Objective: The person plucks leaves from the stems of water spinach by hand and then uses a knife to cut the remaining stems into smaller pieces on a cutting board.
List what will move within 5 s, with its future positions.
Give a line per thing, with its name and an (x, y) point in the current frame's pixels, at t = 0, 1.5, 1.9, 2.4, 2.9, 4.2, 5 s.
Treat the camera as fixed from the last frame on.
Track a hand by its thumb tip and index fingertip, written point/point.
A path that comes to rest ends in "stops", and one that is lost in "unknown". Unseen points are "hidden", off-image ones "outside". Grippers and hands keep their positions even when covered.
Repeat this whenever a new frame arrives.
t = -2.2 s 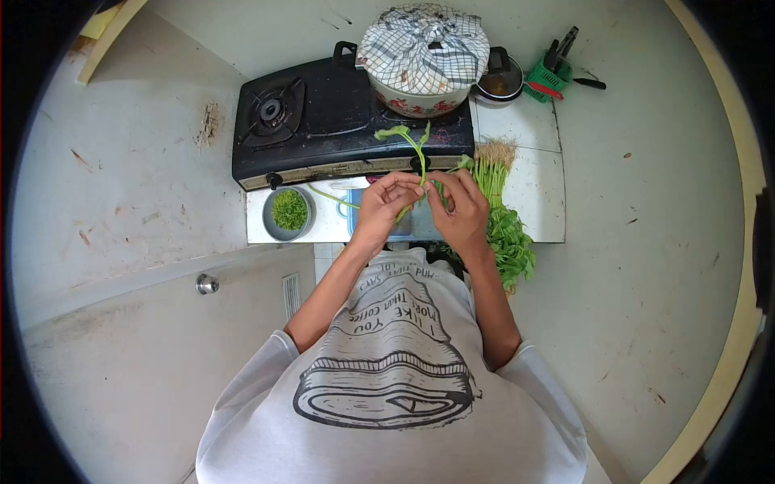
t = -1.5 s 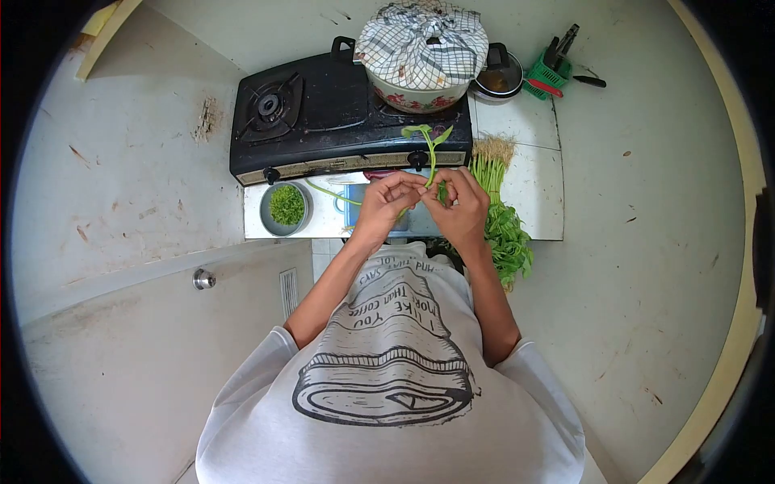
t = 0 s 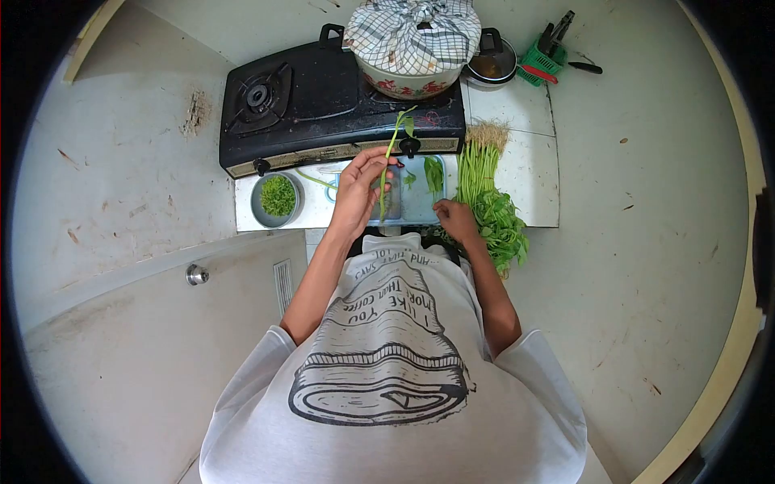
water spinach stem with leafy tip: (386, 163) (406, 176) (404, 184) (401, 188) (398, 187) (397, 175) (398, 171)
left hand: (382, 161)/(389, 150) (399, 183)/(409, 174) (401, 189)/(410, 176) (394, 191)/(408, 183) (393, 191)/(403, 181) (396, 168)/(401, 164) (397, 162)/(402, 154)
right hand: (440, 212)/(437, 208) (436, 160)/(436, 149) (434, 165)/(436, 155) (428, 170)/(438, 146) (418, 171)/(439, 143) (418, 171)/(422, 154) (413, 171)/(411, 156)

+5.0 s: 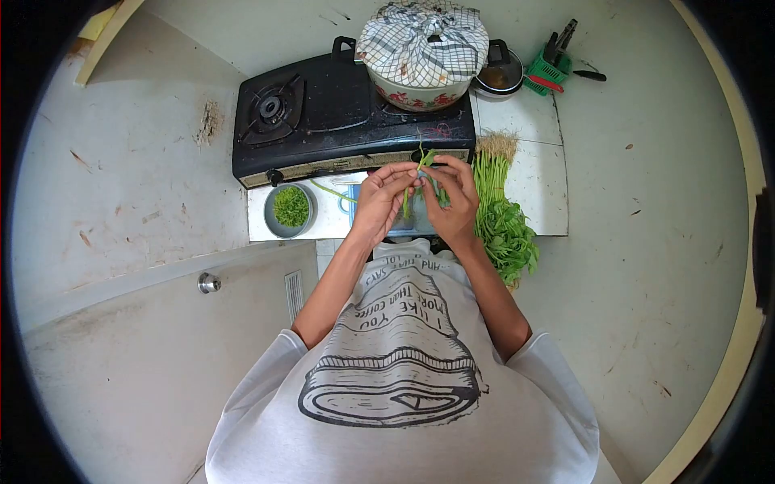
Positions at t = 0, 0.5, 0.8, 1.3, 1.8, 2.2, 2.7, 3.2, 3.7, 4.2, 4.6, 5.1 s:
water spinach stem with leafy tip: (413, 181) (413, 180) (412, 182) (410, 179) (407, 182) (405, 186) (398, 179) (404, 184) (397, 184) (389, 180) (384, 177) (373, 176)
left hand: (411, 173)/(416, 165) (413, 176)/(418, 166) (412, 172)/(418, 168) (412, 169)/(417, 166) (411, 175)/(415, 171) (408, 177)/(413, 171) (399, 177)/(407, 166) (407, 187)/(417, 178) (399, 190)/(409, 184) (389, 188)/(400, 180) (386, 180)/(393, 174) (375, 180)/(382, 172)
right hand: (427, 182)/(426, 167) (428, 180)/(429, 167) (428, 180)/(429, 167) (428, 175)/(429, 165) (423, 179)/(426, 169) (427, 181)/(430, 169) (432, 186)/(430, 177) (465, 163)/(462, 157) (432, 187)/(426, 190) (424, 190)/(422, 192) (432, 169)/(426, 172) (465, 156)/(455, 158)

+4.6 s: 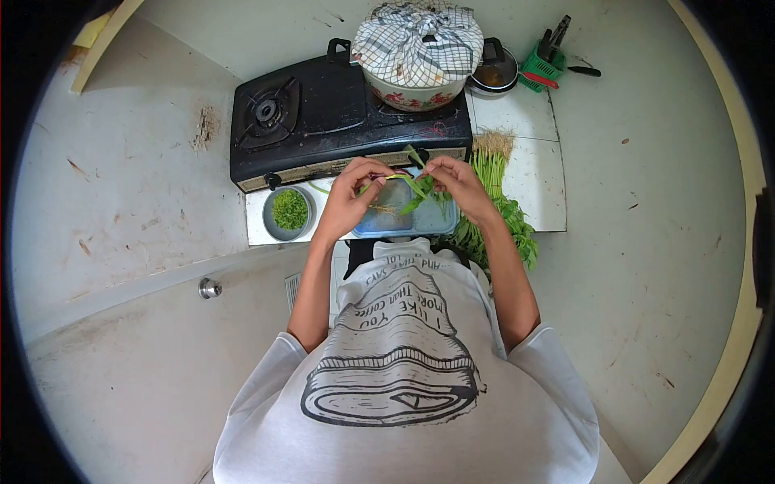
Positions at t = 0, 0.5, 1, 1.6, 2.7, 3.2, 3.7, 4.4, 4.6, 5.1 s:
water spinach stem with leafy tip: (383, 178) (371, 177) (364, 175) (358, 179) (393, 178) (394, 182) (391, 181) (380, 184) stops
left hand: (384, 181)/(391, 175) (374, 181)/(381, 173) (366, 173)/(371, 165) (359, 171)/(366, 164) (398, 168)/(402, 164) (396, 166)/(401, 164) (392, 167)/(397, 162) (378, 172)/(382, 166) stops
right hand: (430, 168)/(424, 172) (462, 155)/(453, 157) (464, 185)/(460, 184) (445, 204)/(442, 199) (418, 165)/(419, 156) (414, 175)/(412, 168) (419, 176)/(420, 166) (446, 197)/(444, 190) (448, 189)/(449, 183) (449, 210)/(452, 205)

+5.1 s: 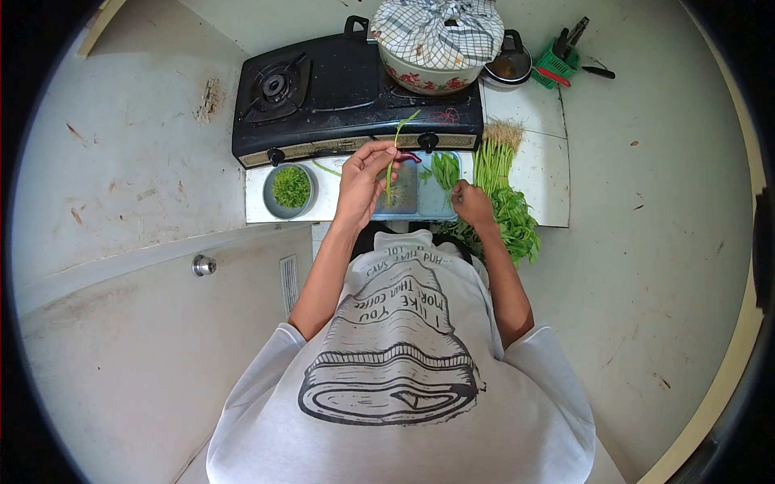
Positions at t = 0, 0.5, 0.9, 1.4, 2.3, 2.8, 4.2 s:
water spinach stem with leafy tip: (390, 163) (397, 166) (392, 165) (395, 164) (380, 168) (367, 172) (329, 186)
bare water spinach stem with root: (339, 174) (339, 174) (339, 174) (339, 174) (339, 174) (339, 174) (289, 156)
left hand: (391, 151)/(396, 146) (405, 152)/(410, 148) (407, 153)/(411, 152) (410, 149)/(413, 146) (398, 147)/(401, 143) (360, 144)/(364, 139) (321, 173)/(325, 171)
right hand: (456, 197)/(459, 192) (424, 151)/(418, 143) (420, 149)/(418, 146) (427, 149)/(421, 148) (441, 165)/(437, 163) (425, 180)/(427, 179) (384, 201)/(385, 194)

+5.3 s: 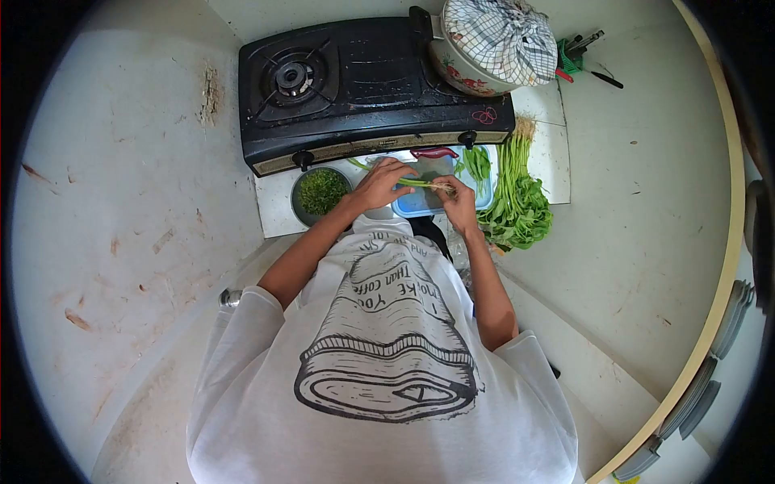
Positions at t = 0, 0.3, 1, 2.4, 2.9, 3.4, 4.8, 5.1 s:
water spinach stem with leafy tip: (387, 181) (392, 182) (446, 198) (452, 197) (389, 197) stops
bare water spinach stem with root: (390, 178) (403, 184) (537, 218) (551, 211) (436, 202) (425, 208) (415, 207) (417, 209)
knife with dark red handle: (413, 154) (413, 154) (413, 154) (413, 154) (413, 154) (410, 159) (431, 206) (430, 206)
left hand: (410, 190)/(415, 174) (423, 189)/(423, 181) (485, 193)/(484, 187) (472, 185)/(471, 183) (407, 189)/(411, 187) (406, 188)/(405, 186) (408, 188)/(409, 180) (408, 188)/(410, 180)
right hand: (438, 192)/(436, 183) (441, 188)/(439, 181) (504, 184)/(502, 174) (490, 176)/(492, 158) (468, 174)/(467, 164) (441, 173)/(436, 160) (440, 221)/(447, 213) (440, 220)/(447, 213)

